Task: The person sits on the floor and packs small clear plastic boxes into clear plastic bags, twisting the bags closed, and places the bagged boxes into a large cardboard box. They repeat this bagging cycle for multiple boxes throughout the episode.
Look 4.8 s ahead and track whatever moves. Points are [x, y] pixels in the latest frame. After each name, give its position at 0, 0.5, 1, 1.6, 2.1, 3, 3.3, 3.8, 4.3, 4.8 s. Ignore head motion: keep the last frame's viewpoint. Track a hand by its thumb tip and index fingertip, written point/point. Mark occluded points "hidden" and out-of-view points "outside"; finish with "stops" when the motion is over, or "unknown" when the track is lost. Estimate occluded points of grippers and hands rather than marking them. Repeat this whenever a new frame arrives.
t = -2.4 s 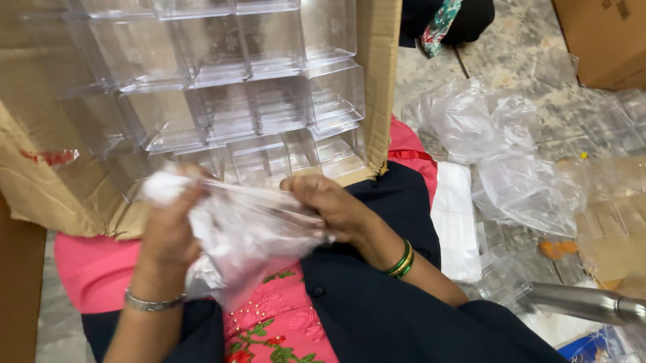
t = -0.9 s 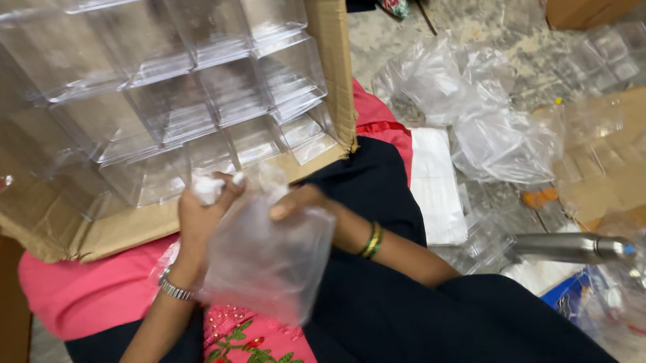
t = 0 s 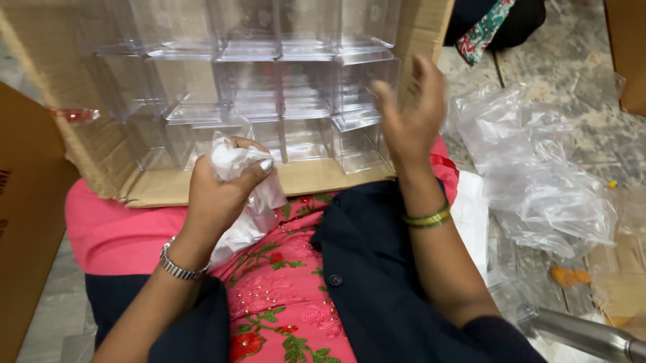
bunch of clear plastic bags: [245, 197] [229, 203] [233, 194] [237, 202] [243, 212] [241, 235] [185, 235] [239, 208] [237, 205] [246, 202]
clear plastic box: [363, 89] [346, 92] [278, 147] [272, 153] [272, 153] [272, 153] [272, 153] [272, 153] [306, 167] [321, 263]
clear plastic bag: hidden hidden hidden [222, 165] [211, 174] [250, 226] [172, 217] [262, 137] [292, 157] [299, 266]
left hand: [265, 164]/[263, 156] [236, 165]/[230, 152] [242, 157]/[222, 141] [256, 168]/[242, 156] [260, 190]/[252, 180] [260, 219]/[268, 217] [187, 219]/[183, 208] [247, 138]/[245, 139] [257, 149]/[262, 155] [300, 160]/[293, 164]
right hand: [382, 91]/[422, 65] [343, 95]/[376, 63] [291, 178]/[278, 150] [302, 162]/[301, 155] [293, 177]/[291, 156] [330, 178]/[326, 202] [302, 267]/[289, 264] [303, 147]/[300, 133] [308, 169]/[290, 155] [348, 227]/[313, 201]

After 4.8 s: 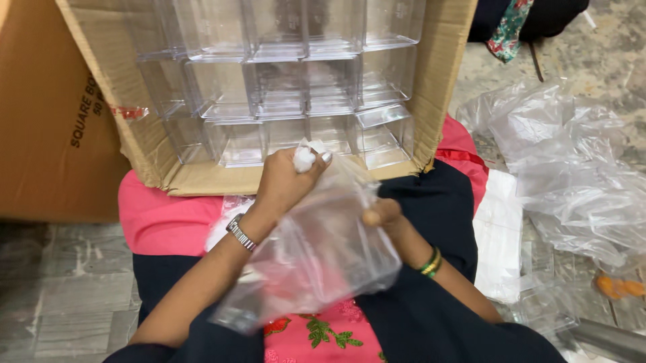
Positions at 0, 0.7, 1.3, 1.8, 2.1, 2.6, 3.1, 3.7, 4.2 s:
bunch of clear plastic bags: [273, 197] [298, 176] [269, 175] [289, 188] [296, 189] [299, 197] [305, 200] [316, 196] [317, 189]
clear plastic box: [338, 242] [576, 194] [533, 182] hidden hidden hidden hidden hidden hidden
clear plastic bag: [318, 247] [577, 194] [533, 182] hidden hidden hidden hidden hidden hidden
clear plastic bag: hidden hidden hidden hidden hidden [339, 159] [347, 185] [352, 177] [376, 155]
left hand: [325, 157]/[318, 161] [310, 155]/[309, 122] [271, 124]/[263, 89] [296, 139]/[292, 124] [310, 153]/[297, 114] [317, 141]/[307, 128] [323, 151]/[317, 143] [333, 147]/[335, 144] [342, 132]/[343, 130]
right hand: [370, 219]/[335, 195] [567, 185]/[590, 193] [270, 195]/[264, 179] [313, 145]/[311, 138] [348, 145]/[340, 139] [367, 132]/[373, 125] [376, 150]/[375, 146] [381, 155]/[379, 158] [427, 114]/[433, 109]

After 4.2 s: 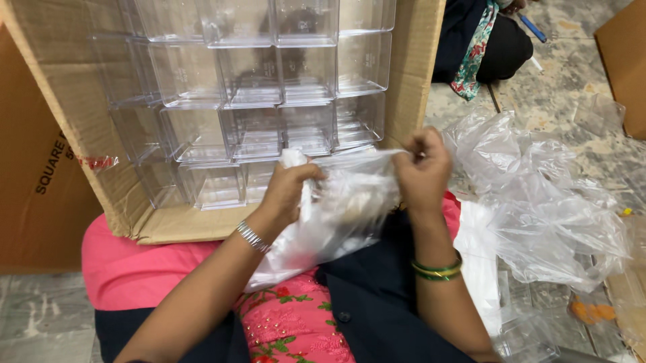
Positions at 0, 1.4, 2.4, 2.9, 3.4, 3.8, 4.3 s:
bunch of clear plastic bags: [298, 227] [254, 240] [275, 248] [270, 251] [269, 242] [275, 241] [268, 245]
clear plastic bag: [355, 192] [282, 227] [292, 260] [256, 257] [229, 249] [239, 254] [191, 276]
clear plastic box: [351, 177] [351, 177] [282, 194] [274, 195] [274, 192] [283, 190] [289, 204]
clear plastic lid: hidden hidden [345, 160] [336, 170] [318, 193] [323, 179] [320, 189]
left hand: [321, 169]/[321, 167] [243, 181]/[246, 183] [289, 215]/[265, 165] [253, 194]/[281, 187] [250, 191]/[271, 177] [276, 195]/[282, 178] [275, 199]/[277, 173]
right hand: [401, 152]/[406, 147] [350, 207]/[370, 203] [337, 179]/[362, 130] [335, 192]/[357, 148] [315, 233]/[319, 197] [316, 222]/[330, 132] [321, 230]/[320, 151]

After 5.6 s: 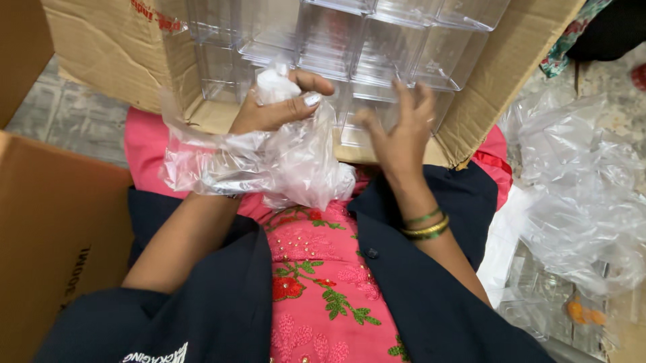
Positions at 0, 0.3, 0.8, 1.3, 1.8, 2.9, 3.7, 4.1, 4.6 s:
bunch of clear plastic bags: [301, 151] [307, 155] [310, 157] [309, 171] [320, 165] [284, 154] [265, 169] [273, 168] [284, 165]
clear plastic bag: [222, 161] [232, 151] [250, 133] [371, 157] [363, 133] [561, 210] [579, 205] stops
clear plastic box: [371, 119] [378, 111] [378, 111] [378, 111] [378, 111] [556, 214] [569, 213] hidden hidden
clear plastic box: hidden hidden hidden hidden hidden outside [474, 2] stops
left hand: [313, 106]/[322, 92] [311, 117]/[319, 101] [311, 129]/[321, 120] [333, 139]/[333, 132] [336, 121]/[332, 112] [293, 112]/[308, 93] [281, 132]/[278, 118] [287, 126]/[284, 117] [300, 127]/[296, 120]
right hand: [356, 111]/[397, 77] [392, 136]/[366, 142] [364, 151]/[350, 145] [437, 130]/[451, 121] [407, 118]/[401, 109] [522, 192]/[548, 208] [478, 3]/outside [472, 4]/[508, 8] [445, 21]/outside

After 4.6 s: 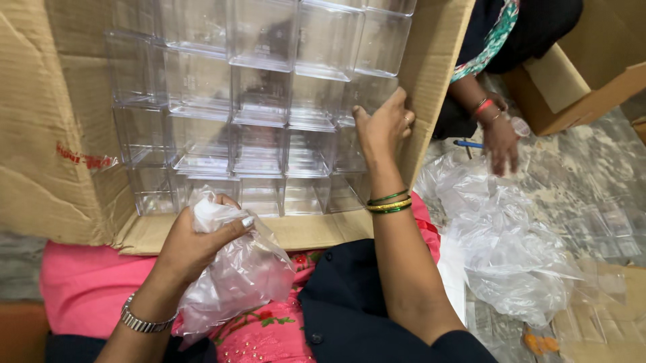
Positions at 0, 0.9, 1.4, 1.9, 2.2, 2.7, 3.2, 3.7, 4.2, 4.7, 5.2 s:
bunch of clear plastic bags: [232, 264] [253, 253] [257, 259] [262, 270] [252, 258] [265, 259] [272, 256] [229, 242] [189, 176] [218, 156] [224, 151]
clear plastic box: [371, 101] [309, 170] [299, 182] [288, 196] [288, 196] [311, 212] [341, 289] [480, 249] hidden hidden hidden
clear plastic bag: hidden [285, 259] [291, 254] [301, 264] [295, 233] [307, 230] [328, 306] [480, 249] [476, 234] [476, 234] hidden
clear plastic box: hidden hidden hidden hidden hidden hidden hidden hidden [336, 44] [336, 44] [350, 48]
left hand: [245, 222]/[240, 215] [273, 209]/[266, 199] [267, 215]/[257, 201] [265, 224]/[268, 224] [254, 202]/[250, 207] [276, 203]/[276, 206] [305, 226]/[296, 219] [241, 208]/[239, 185] [205, 77]/[167, 51] [265, 58]/[241, 56] [266, 55]/[247, 59]
right hand: [357, 113]/[399, 92] [312, 183]/[313, 150] [301, 202]/[297, 198] [322, 206]/[313, 216] [335, 186]/[341, 180] [331, 184]/[316, 177] [348, 272]/[327, 275] [456, 238]/[474, 242] [353, 99]/[380, 84] [374, 67]/[376, 58] [357, 56]/[359, 53]

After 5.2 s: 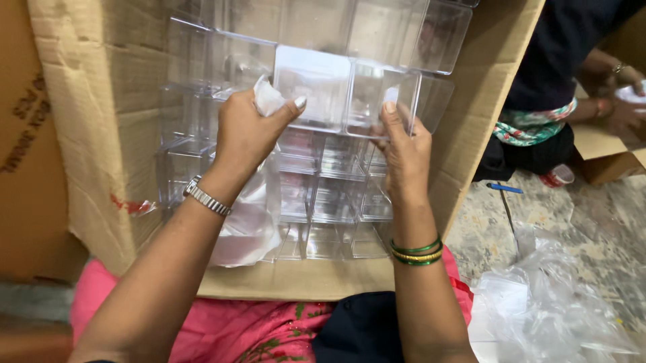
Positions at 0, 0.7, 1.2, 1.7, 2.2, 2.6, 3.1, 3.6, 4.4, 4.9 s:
bunch of clear plastic bags: [252, 192] [227, 293] [289, 287] [283, 298] [285, 320] [290, 288] [294, 302] [279, 311] [289, 296] [289, 300]
clear plastic box: [382, 101] [338, 239] hidden hidden hidden [326, 238] [353, 262] [347, 292] [528, 309] [520, 321]
clear plastic box: [311, 89] [282, 240] [279, 243] [276, 246] [271, 251] [271, 251] [271, 251] [271, 251] hidden hidden
clear plastic bag: hidden hidden hidden [321, 295] [349, 293] [320, 263] [351, 273] [342, 304] [528, 308] [520, 321]
left hand: [300, 105]/[282, 107] [277, 248]/[261, 236] [295, 254]/[302, 217] [294, 256]/[279, 247] [295, 269]/[303, 268] [302, 226]/[291, 223] [315, 241]/[313, 241] [295, 251]/[300, 254] [304, 251]/[308, 239] [299, 250]/[305, 236]
right hand: [389, 108]/[391, 101] [336, 244]/[356, 221] [315, 262]/[319, 249] [348, 249]/[354, 243] [402, 246]/[384, 255] [345, 219]/[345, 208] [386, 247]/[387, 228] [339, 264]/[319, 243] [553, 299]/[573, 310] [349, 276]/[341, 257]

